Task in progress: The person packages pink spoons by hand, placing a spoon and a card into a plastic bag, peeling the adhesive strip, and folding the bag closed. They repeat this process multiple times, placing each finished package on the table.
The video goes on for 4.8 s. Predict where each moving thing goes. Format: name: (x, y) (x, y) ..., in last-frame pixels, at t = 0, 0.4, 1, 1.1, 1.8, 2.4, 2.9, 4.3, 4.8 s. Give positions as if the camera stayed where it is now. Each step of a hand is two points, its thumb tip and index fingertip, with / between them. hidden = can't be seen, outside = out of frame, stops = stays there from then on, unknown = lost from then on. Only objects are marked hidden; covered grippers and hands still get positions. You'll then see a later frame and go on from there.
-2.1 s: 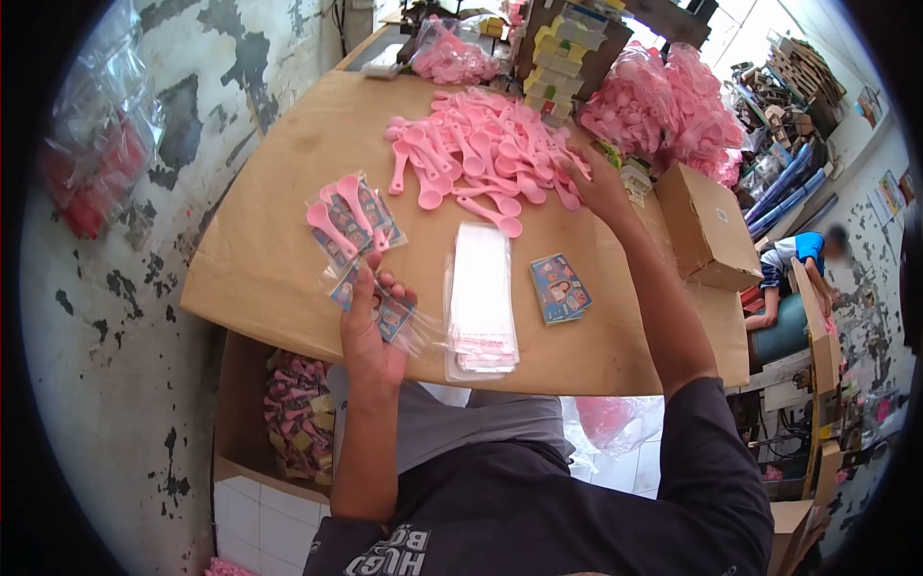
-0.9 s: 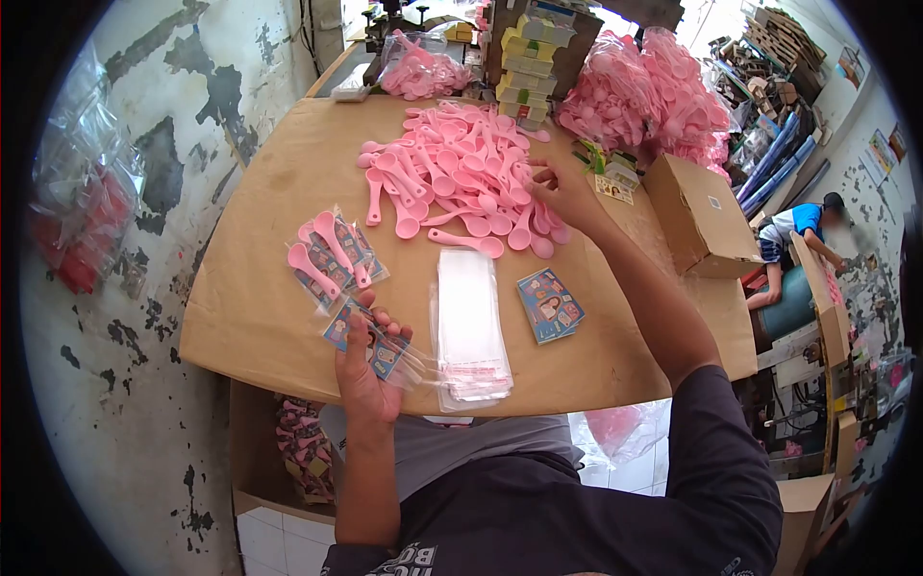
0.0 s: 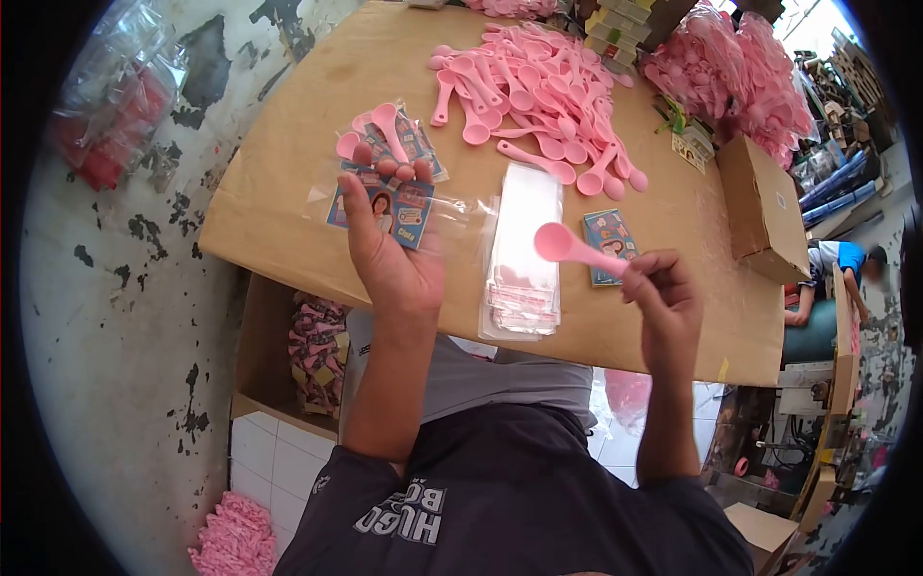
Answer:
pink plastic spoon: (580, 251) (490, 263) (489, 252) (483, 241) (463, 220) (613, 260) (538, 279) (553, 268) (549, 274)
blue picture card: (381, 210) (428, 212) (467, 232) (476, 237) (466, 230) (600, 263) (534, 308) (549, 301) (551, 302)
clear plastic bag: (404, 215) (445, 226) (488, 250) (494, 256) (477, 244) (595, 264) (539, 289) (549, 297) (551, 300)
left hand: (338, 178)/(365, 145) (389, 189)/(425, 154) (441, 197)/(474, 167) (452, 200)/(484, 171) (458, 195)/(488, 180) (473, 207)/(514, 190) (547, 268)/(540, 215) (537, 268)/(541, 245) (509, 277)/(524, 271)
right hand: (633, 267)/(637, 258) (559, 281)/(559, 268) (547, 293)/(551, 267) (541, 292)/(552, 264) (560, 311)/(567, 290) (569, 275)/(583, 226) (586, 246)/(600, 212) (582, 265)/(569, 260) (590, 273)/(580, 273)

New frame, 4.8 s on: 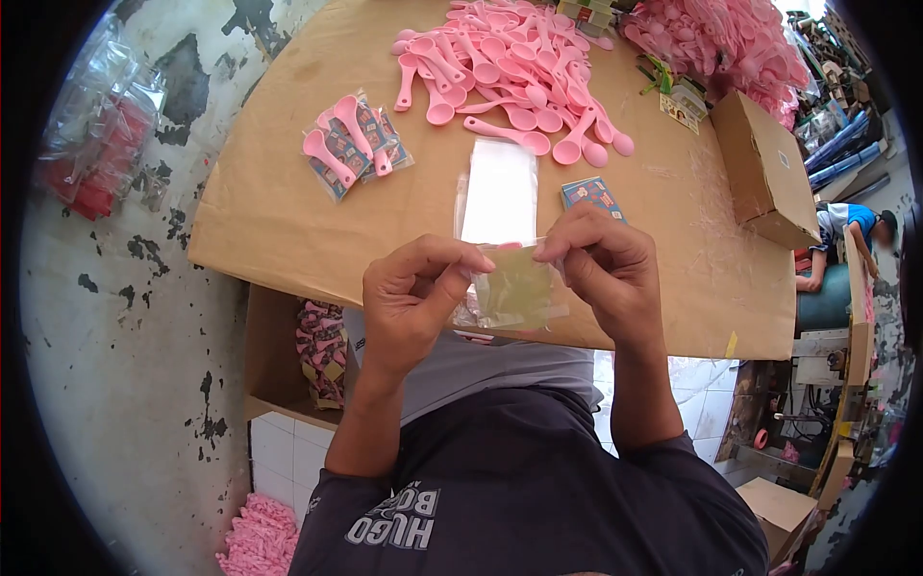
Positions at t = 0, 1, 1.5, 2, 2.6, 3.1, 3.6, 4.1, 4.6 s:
pink plastic spoon: (511, 253) (304, 161) (294, 169) stops
blue picture card: (513, 284) (301, 169) (298, 177) stops
clear plastic bag: (513, 282) (301, 169) (298, 177) stops
blue picture card: hidden hidden (578, 193) (578, 193) (637, 189) (520, 233) (531, 232) (518, 226) (482, 220)
clear plastic bag: hidden (496, 224) (497, 230) (470, 232) (437, 222) (446, 210) (446, 216) (489, 225) (488, 225)
left hand: (465, 261)/(480, 252) (304, 213)/(311, 164) (458, 241)/(466, 243) (473, 234)/(489, 241) (428, 203)/(438, 187) (445, 203)/(448, 176) (458, 208)/(457, 179) (493, 217)/(491, 190) (501, 225)/(484, 170)
right hand: (557, 249)/(543, 250) (532, 250)/(542, 224) (531, 238)/(535, 228) (550, 263)/(562, 247) (633, 197)/(639, 198) (542, 245)/(538, 240) (558, 240)/(551, 235) (566, 230)/(564, 218) (537, 229)/(526, 220)

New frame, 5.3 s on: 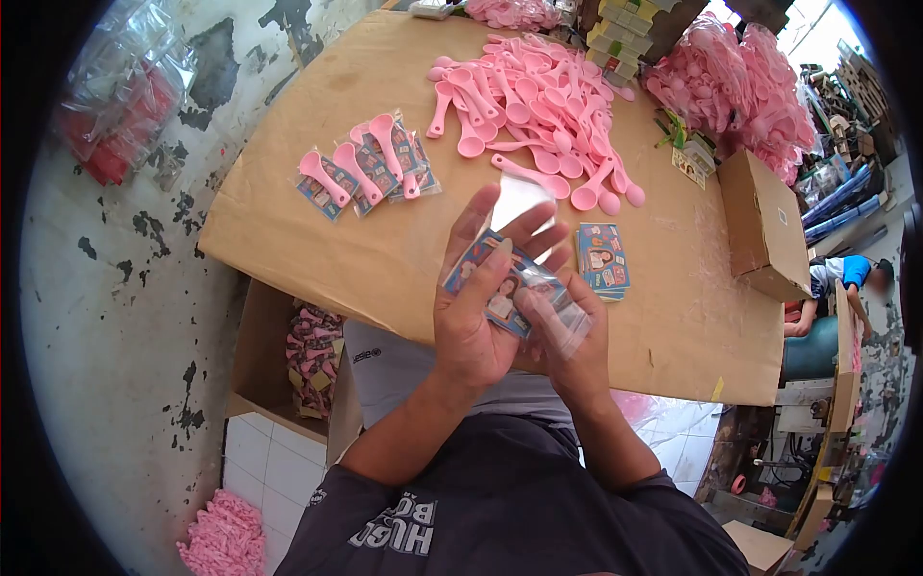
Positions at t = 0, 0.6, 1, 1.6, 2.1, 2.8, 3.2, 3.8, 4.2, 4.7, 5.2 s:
pink plastic spoon: hidden (601, 189) (601, 189) (596, 186) (581, 232) (475, 256) (477, 248) (589, 250) (516, 339) (516, 352) (515, 365)
blue picture card: (500, 284) (480, 264) (399, 268) (397, 265) (343, 243) (479, 272) (487, 263) (564, 281) (527, 302) (546, 331) (531, 327)
clear plastic bag: (519, 292) (482, 270) (415, 278) (414, 276) (374, 247) (496, 283) (495, 271) (556, 283) (530, 290) (550, 311) (531, 313)
left hand: (496, 244)/(484, 181) (483, 232)/(489, 195) (371, 224)/(389, 195) (371, 223)/(393, 199) (292, 223)/(317, 176) (448, 226)/(489, 199) (472, 214)/(508, 193) (482, 229)/(521, 207) (536, 275)/(534, 224) (557, 315)/(557, 239) (538, 302)/(538, 257)
right hand: (529, 288)/(536, 295) (533, 307)/(553, 280) (623, 185)/(615, 171) (613, 190)/(603, 174) (598, 254)/(590, 236) (532, 300)/(548, 284) (564, 309)/(574, 266) (570, 287)/(583, 240) (569, 275)/(598, 232) (579, 259)/(585, 236) (699, 240)/(702, 233)

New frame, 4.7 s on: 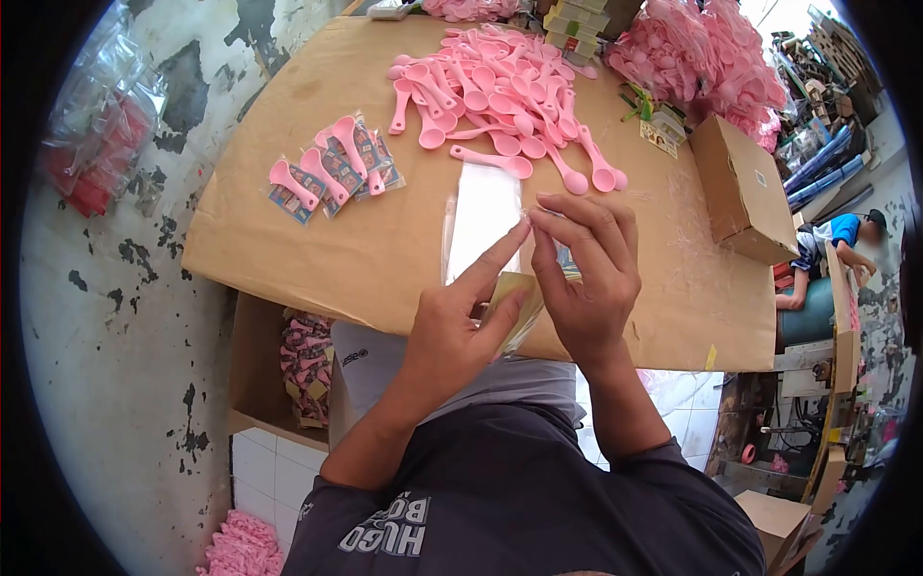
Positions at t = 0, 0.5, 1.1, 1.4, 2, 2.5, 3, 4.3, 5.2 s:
pink plastic spoon: (484, 333) (485, 346) (496, 320) (508, 334) (425, 265) (358, 209) (306, 194) stops
blue picture card: (512, 308) (498, 306) (500, 287) (511, 298) (509, 290) (361, 220) (310, 198) stops
clear plastic bag: (516, 288) (499, 293) (500, 286) (511, 293) (509, 290) (361, 220) (309, 198) stops
left hand: (524, 291)/(515, 215) (502, 280)/(499, 236) (474, 255)/(482, 232) (476, 263)/(485, 249) (482, 278)/(480, 239) (356, 235)/(354, 202) (275, 224)/(298, 197) (295, 257)/(320, 223) (361, 255)/(375, 210)
right hand: (540, 232)/(541, 208) (664, 201)/(666, 193) (533, 252)/(521, 243) (550, 247)/(537, 242) (529, 263)/(542, 227) (541, 273)/(547, 247) (676, 208)/(680, 189) (678, 220)/(661, 185) (661, 253)/(665, 218)

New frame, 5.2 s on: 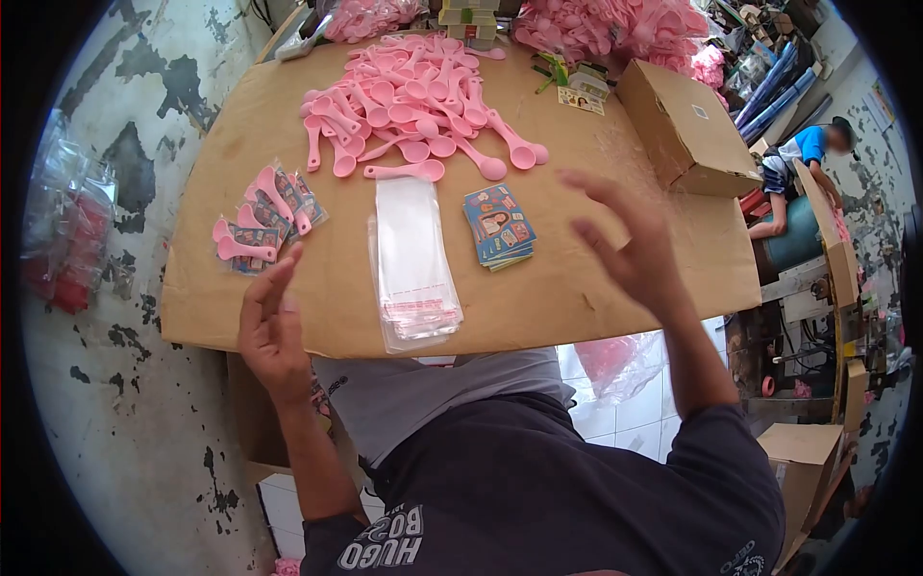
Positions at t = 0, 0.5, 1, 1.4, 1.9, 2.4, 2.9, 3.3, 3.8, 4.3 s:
clear plastic bag: hidden hidden hidden hidden (369, 275) (402, 258) (389, 311) (358, 285) (331, 255) (346, 254)
blue picture card: (498, 222) (498, 222) (498, 222) (498, 222) (498, 222) (498, 222) (498, 222) (490, 221) (517, 200) (433, 248)
left hand: (288, 296)/(288, 254) (596, 372)/(648, 357) (499, 371)/(577, 372) (235, 360)/(283, 327) (432, 399)/(488, 291) (507, 551)/(589, 482) (351, 312)/(401, 287) (359, 296)/(374, 274) (327, 250)/(338, 228) unknown
right hand: (576, 219)/(570, 182) (390, 557)/(343, 538) (468, 562)/(319, 497) (477, 405)/(425, 314) (434, 367)/(387, 219) (423, 283)/(422, 258) (424, 331)/(415, 319) (501, 219)/(527, 209) (532, 196)/(538, 193) (453, 254)/(447, 251)

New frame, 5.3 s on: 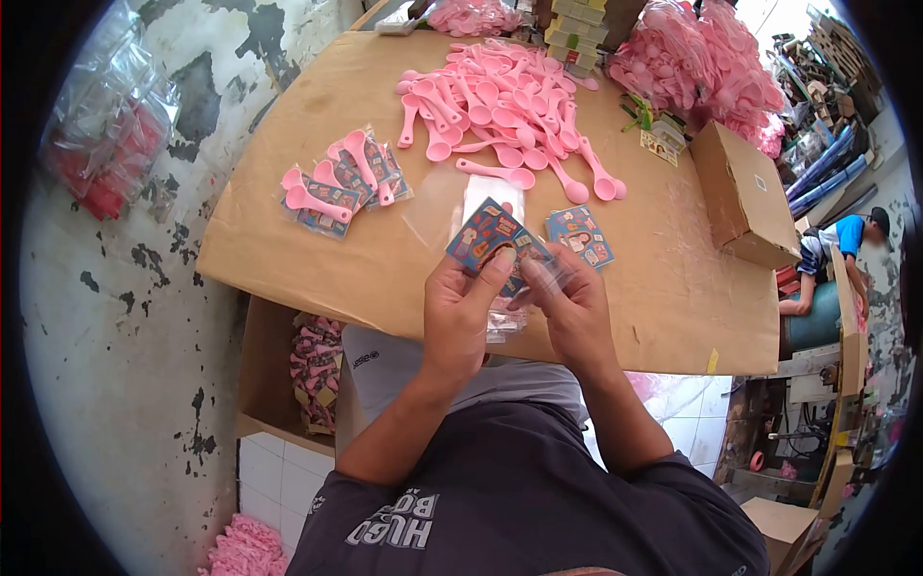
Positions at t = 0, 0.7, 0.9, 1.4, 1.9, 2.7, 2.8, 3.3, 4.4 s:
clear plastic bag: (476, 242) (481, 268) (483, 266) (398, 269) (383, 266) (415, 260) (418, 261) (417, 270) (413, 273)
blue picture card: (499, 248) (475, 258) (473, 255) (384, 256) (364, 251) (413, 249) (415, 250) (409, 253) (403, 252)
left hand: (504, 251)/(493, 209) (471, 236)/(481, 182) (476, 243)/(487, 192) (369, 223)/(386, 197) (346, 218)/(362, 195) (424, 229)/(444, 221) (427, 231)/(446, 222) (413, 229)/(431, 216) (404, 226)/(424, 211)
right hand: (524, 263)/(522, 256) (493, 282)/(504, 277) (493, 283)/(506, 270) (545, 312)/(559, 307) (618, 293)/(629, 309) (629, 291)/(635, 313) (628, 293)/(634, 313) (624, 298)/(634, 311) (616, 294)/(632, 308)

